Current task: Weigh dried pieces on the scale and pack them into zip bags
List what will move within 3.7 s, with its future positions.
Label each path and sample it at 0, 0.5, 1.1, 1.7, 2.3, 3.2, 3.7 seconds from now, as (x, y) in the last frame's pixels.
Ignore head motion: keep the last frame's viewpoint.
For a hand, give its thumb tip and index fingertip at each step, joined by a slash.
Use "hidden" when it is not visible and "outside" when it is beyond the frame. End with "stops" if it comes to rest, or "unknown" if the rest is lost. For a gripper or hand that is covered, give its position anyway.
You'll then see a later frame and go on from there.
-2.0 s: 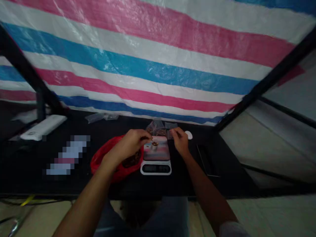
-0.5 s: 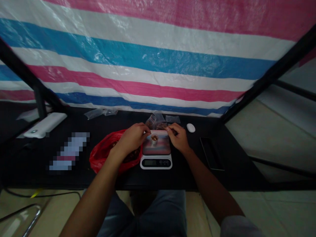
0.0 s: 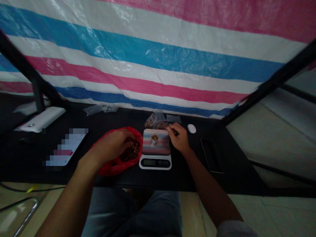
left hand: (132, 142)/(137, 142) (134, 148)/(138, 150) (152, 135)/(156, 138) (156, 137)/(162, 138) (152, 132)/(156, 134) (151, 131)/(155, 132) (129, 153)/(133, 152)
right hand: (168, 128)/(167, 133) (164, 130)/(162, 134) (164, 129)/(164, 133) (165, 130)/(163, 133) (162, 147)/(162, 149) (162, 135)/(159, 137) (161, 135)/(158, 137)

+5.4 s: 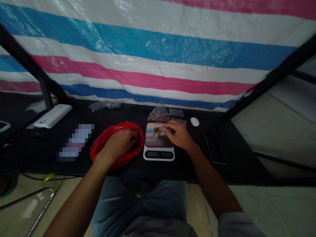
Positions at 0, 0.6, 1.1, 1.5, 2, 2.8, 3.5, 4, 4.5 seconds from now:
small clear zip bag: (153, 115) (153, 115) (153, 115) (153, 115) (153, 115) (153, 115) (153, 115) (154, 114) (148, 111)
left hand: (134, 140)/(138, 141) (134, 138)/(140, 139) (144, 128)/(149, 127) (157, 127)/(161, 128) (157, 128)/(164, 128) (155, 127)/(163, 126) (153, 126)/(160, 124) (159, 114)/(155, 102) (153, 106)/(151, 100)

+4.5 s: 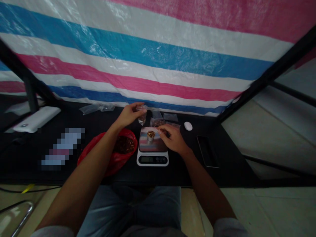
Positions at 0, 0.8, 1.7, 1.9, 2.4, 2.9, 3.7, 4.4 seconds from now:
small clear zip bag: (142, 115) (141, 136) (143, 136) (144, 135) (142, 135) (135, 131) (142, 135) (145, 138)
small portion of brown dried pieces: (151, 134) (151, 134) (148, 136) (146, 135) (141, 133) (136, 132) (141, 137) (145, 140)
left hand: (148, 111)/(145, 105) (145, 143)/(145, 126) (149, 143)/(149, 127) (149, 143)/(150, 126) (149, 142)/(146, 124) (138, 137)/(135, 121) (146, 141)/(146, 138) (141, 137)/(145, 134)
right hand: (159, 132)/(156, 131) (153, 141)/(152, 133) (150, 140)/(147, 130) (148, 139)/(145, 132) (148, 140)/(147, 131) (154, 140)/(151, 130) (153, 134)/(153, 137) (151, 136)/(150, 137)

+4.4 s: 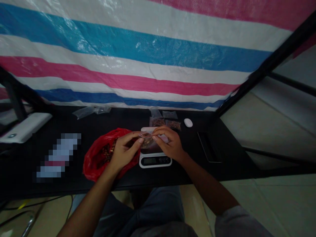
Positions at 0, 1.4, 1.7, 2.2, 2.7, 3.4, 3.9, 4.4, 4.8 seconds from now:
small clear zip bag: (147, 140) (147, 147) (147, 147) (147, 146) (148, 146) (148, 144) (140, 122) (138, 129) (138, 129)
small portion of brown dried pieces: (147, 142) (147, 150) (148, 149) (147, 149) (148, 149) (148, 147) (138, 124) (136, 129) (136, 129)
left hand: (143, 139)/(146, 135) (148, 145)/(149, 146) (145, 141)/(146, 142) (146, 141)/(147, 143) (149, 142)/(150, 143) (142, 139)/(144, 141) (139, 116)/(139, 112) (125, 154)/(132, 142) (127, 147)/(134, 145)
right hand: (153, 137)/(152, 138) (149, 145)/(150, 146) (152, 141)/(152, 144) (150, 142)/(150, 144) (150, 142)/(151, 144) (152, 139)/(152, 140) (165, 126)/(164, 130) (161, 130)/(162, 134) (160, 131)/(160, 134)

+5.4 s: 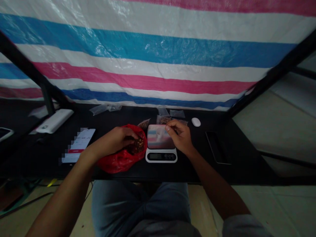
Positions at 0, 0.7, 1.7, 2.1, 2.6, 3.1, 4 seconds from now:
small clear zip bag: (144, 124) (144, 124) (144, 124) (144, 124) (142, 122) (141, 120) (136, 117)
small portion of brown dried pieces: (144, 125) hidden hidden hidden hidden (141, 122) (136, 119)
small portion of brown dried pieces: (135, 140) (161, 131) stops
left hand: (134, 141)/(139, 141) (160, 132)/(165, 136) (164, 125)/(168, 126) (155, 135)/(155, 136) (157, 127)/(162, 128) (141, 114)/(142, 109) (135, 141)/(140, 139)
right hand: (166, 127)/(166, 130) (168, 124)/(169, 128) (162, 184)/(161, 171) (166, 187)/(167, 185) (165, 130)/(162, 128) (163, 125)/(161, 127) (162, 127)/(161, 130)

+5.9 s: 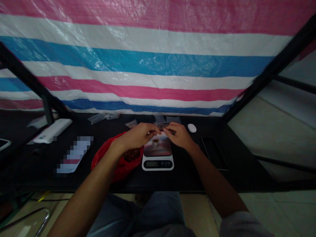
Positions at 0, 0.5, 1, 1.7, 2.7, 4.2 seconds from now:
red plastic bag of dried pieces: (118, 157) (118, 156) (120, 150) stops
left hand: (154, 133)/(161, 135) (112, 146)/(108, 149) (112, 140)/(107, 145) (125, 153)/(134, 144) (127, 151)/(133, 149) (159, 139)/(163, 138)
right hand: (164, 129)/(165, 134) (164, 130)/(167, 136) (163, 131)/(165, 137) (161, 132)/(164, 138) (160, 134)/(164, 140) (164, 132)/(166, 137)

